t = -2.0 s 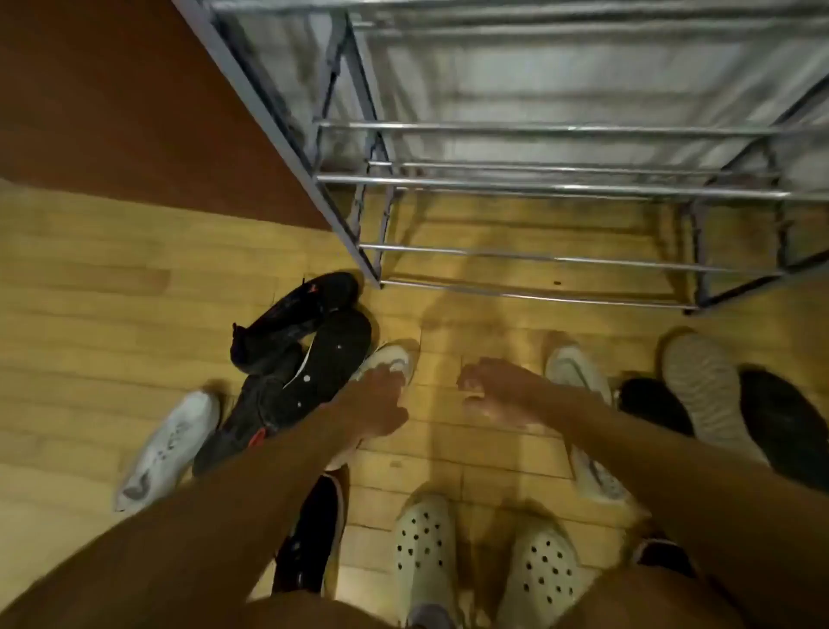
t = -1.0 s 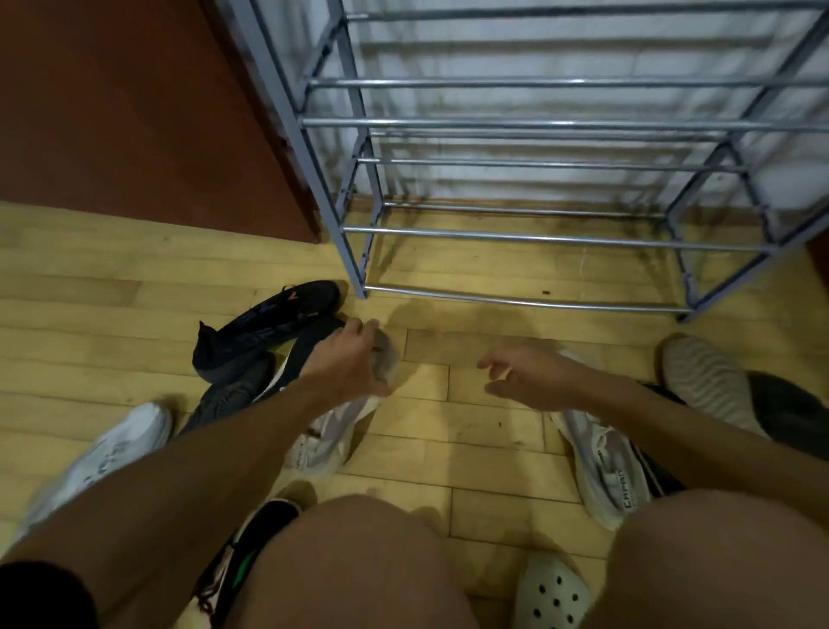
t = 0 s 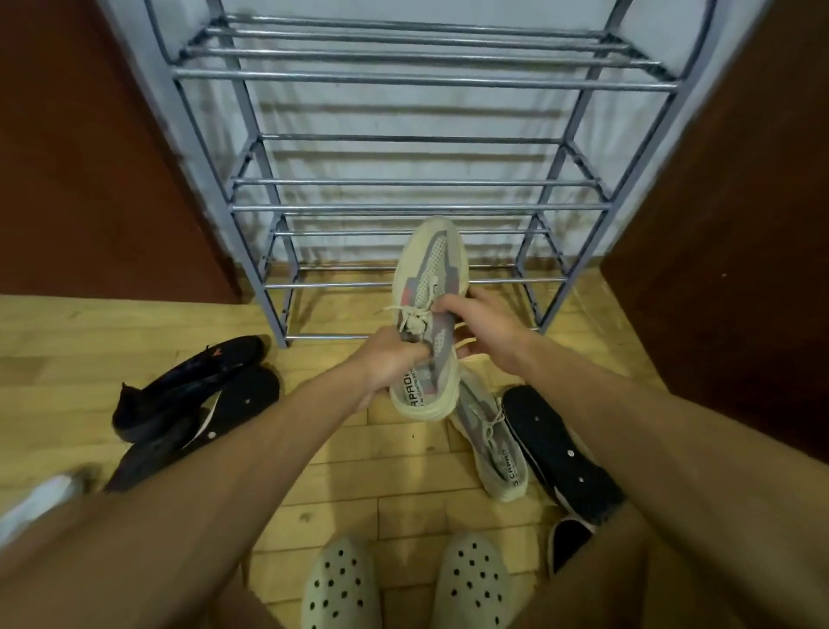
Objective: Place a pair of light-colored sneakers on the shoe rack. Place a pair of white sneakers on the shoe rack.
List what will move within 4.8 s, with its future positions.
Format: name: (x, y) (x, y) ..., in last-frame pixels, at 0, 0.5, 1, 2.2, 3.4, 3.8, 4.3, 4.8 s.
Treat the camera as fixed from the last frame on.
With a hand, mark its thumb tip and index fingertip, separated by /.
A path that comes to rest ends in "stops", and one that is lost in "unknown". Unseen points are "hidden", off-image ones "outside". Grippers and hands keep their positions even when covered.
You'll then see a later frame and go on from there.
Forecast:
cream and gray knit sneaker: (429, 318) (444, 366) (447, 367) (337, 314) (320, 303) stops
cream and gray knit sneaker: (490, 436) (490, 436) (489, 449) (396, 306) (354, 303) stops
white sneaker with black sole: (233, 409) (233, 409) (233, 409) (233, 409) (233, 409) (233, 409) (230, 425) (297, 417)
left hand: (432, 354)/(436, 348) (437, 401)/(441, 394) (449, 400)/(443, 394) (334, 330)/(324, 326) (298, 334)/(294, 336) (235, 387)/(225, 376) (205, 466)/(174, 452) (293, 469)/(268, 443)
right hand: (433, 308)/(432, 303) (481, 354)/(477, 384) (488, 465)/(530, 448) (393, 331)/(403, 334) (365, 331)/(358, 319) (343, 369)/(335, 368) (338, 425)/(334, 424) (362, 436)/(360, 433)

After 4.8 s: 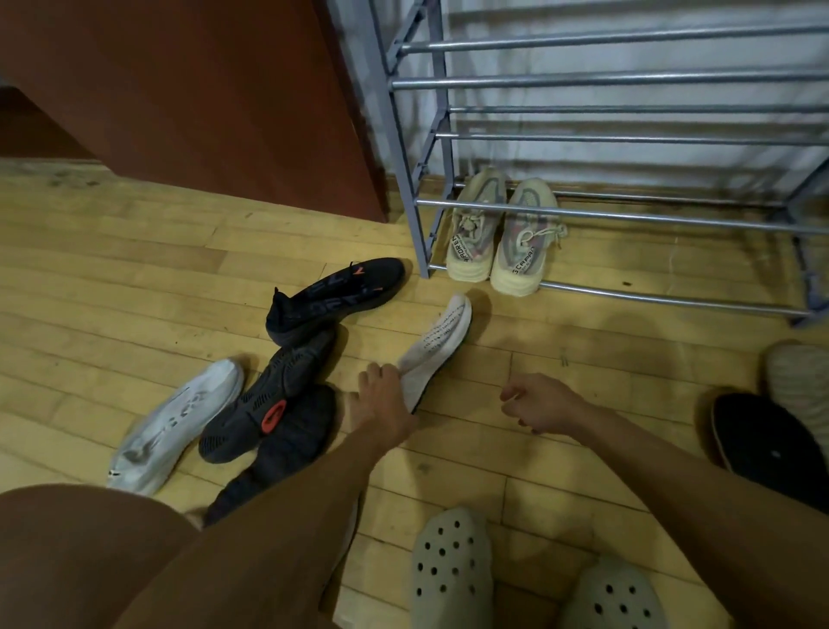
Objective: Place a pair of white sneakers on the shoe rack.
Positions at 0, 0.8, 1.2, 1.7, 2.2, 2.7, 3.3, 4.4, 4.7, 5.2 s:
white sneaker with black sole: (427, 357) (451, 390) (525, 352) outside hidden outside (813, 622) (735, 523) (748, 514) (781, 585)
white sneaker with black sole: (771, 447) (771, 447) (771, 447) (771, 447) (771, 447) (771, 447) (771, 447) outside outside outside
left hand: (417, 416)/(395, 380) (456, 435)/(427, 422) (522, 396)/(495, 388) unknown
right hand: (502, 403)/(498, 396) (532, 434)/(532, 442) (534, 365)/(538, 361) unknown

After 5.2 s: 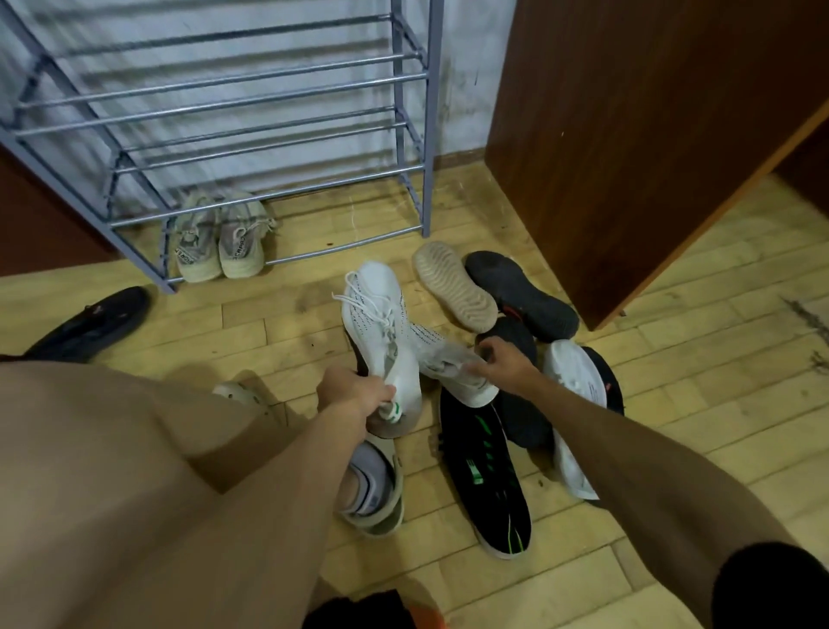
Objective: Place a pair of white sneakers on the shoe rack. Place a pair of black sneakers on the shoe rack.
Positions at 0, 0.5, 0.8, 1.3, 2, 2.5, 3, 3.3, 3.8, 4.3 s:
white sneaker with black sole: (382, 348) (361, 348) (369, 345) (367, 303) (346, 214) (351, 207) stops
white sneaker with black sole: (449, 364) (439, 363) (437, 377) (437, 283) (387, 207) (390, 201) (385, 196) stops
left hand: (394, 386)/(380, 389) (378, 379)/(356, 378) (383, 381)/(365, 381) (379, 323)/(363, 322) (342, 224)/(336, 227) (341, 209)/(343, 216) (396, 260)/(396, 266) (443, 321)/(451, 324) (500, 423)/(505, 426) (458, 408)/(464, 413)
right hand: (466, 366)/(480, 351) (448, 386)/(469, 366) (449, 412)/(463, 410) (450, 312)/(459, 313) (391, 225)/(399, 227) (397, 211)/(400, 217) (459, 258)/(463, 260) (497, 343)/(497, 337) (494, 498)/(518, 476) (491, 497)/(514, 470)

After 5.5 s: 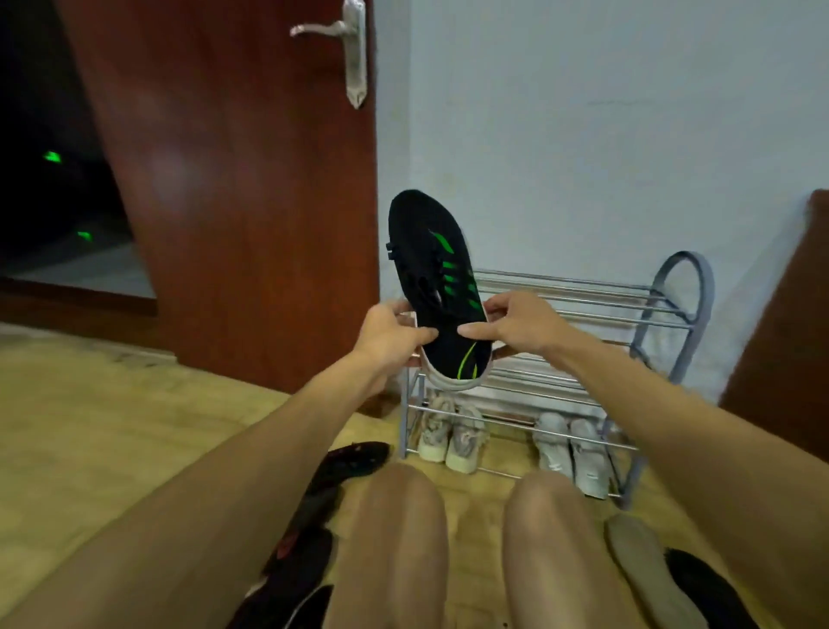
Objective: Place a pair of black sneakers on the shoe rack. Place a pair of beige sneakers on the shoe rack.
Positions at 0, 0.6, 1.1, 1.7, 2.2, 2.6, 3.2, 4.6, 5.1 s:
black sneaker with green stripes: (438, 288) (283, 426) (346, 503) (342, 531) (344, 533) (360, 474) (449, 459) (482, 394) (483, 392)
black sneaker with green stripes: (311, 610) (311, 610) (311, 610) outside outside (309, 617) (371, 470) (446, 385) (448, 384)
left hand: (437, 334)/(428, 313) (259, 454)/(256, 444) outside outside outside outside (373, 510)/(366, 497) (430, 392)/(423, 389) (327, 469)/(329, 471)
right hand: (458, 331)/(465, 328) (285, 453)/(303, 449) (347, 523)/(353, 521) (352, 558)/(365, 549) (356, 558)/(368, 548) (376, 503)/(388, 496) (461, 478)/(466, 474) (487, 409)/(487, 411) (361, 446)/(366, 453)

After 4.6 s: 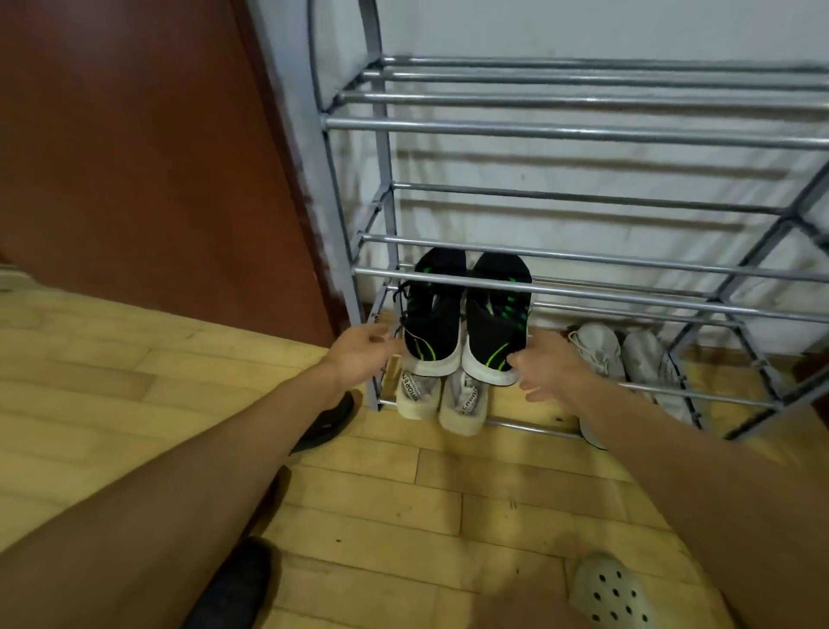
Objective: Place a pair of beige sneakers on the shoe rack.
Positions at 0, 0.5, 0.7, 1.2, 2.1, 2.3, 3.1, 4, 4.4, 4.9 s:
left hand: (403, 340)/(391, 328) (176, 567)/(188, 559) outside outside outside outside outside unknown
right hand: (510, 359)/(509, 362) (235, 525)/(248, 541) outside outside outside outside outside unknown

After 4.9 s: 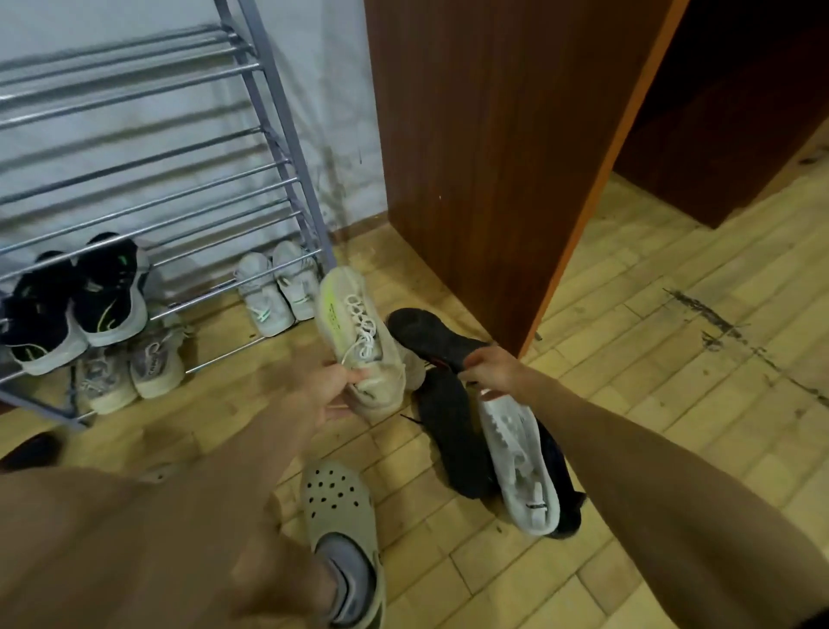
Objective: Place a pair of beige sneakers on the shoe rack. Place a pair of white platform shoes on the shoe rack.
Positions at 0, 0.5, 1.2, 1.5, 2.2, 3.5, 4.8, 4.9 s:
beige sneaker with ribbed sole: (360, 344) (315, 361) (320, 394) (294, 408) (302, 386) (222, 238) (247, 261) (247, 261)
beige sneaker with ribbed sole: (412, 368) (372, 345) (366, 370) (352, 394) (360, 393) (246, 216) (290, 244) (290, 244)
left hand: (372, 375)/(360, 366) (328, 394)/(319, 394) (330, 431)/(321, 425) (315, 438)/(302, 436) (313, 423)/(304, 412) (224, 259)/(223, 257) (457, 483)/(460, 467) (447, 490)/(452, 477)
right hand: (458, 374)/(459, 367) (402, 359)/(419, 350) (392, 413)/(391, 376) (387, 423)/(392, 409) (381, 426)/(392, 407) (280, 243)/(284, 240) (518, 471)/(542, 481) (514, 491)/(536, 495)

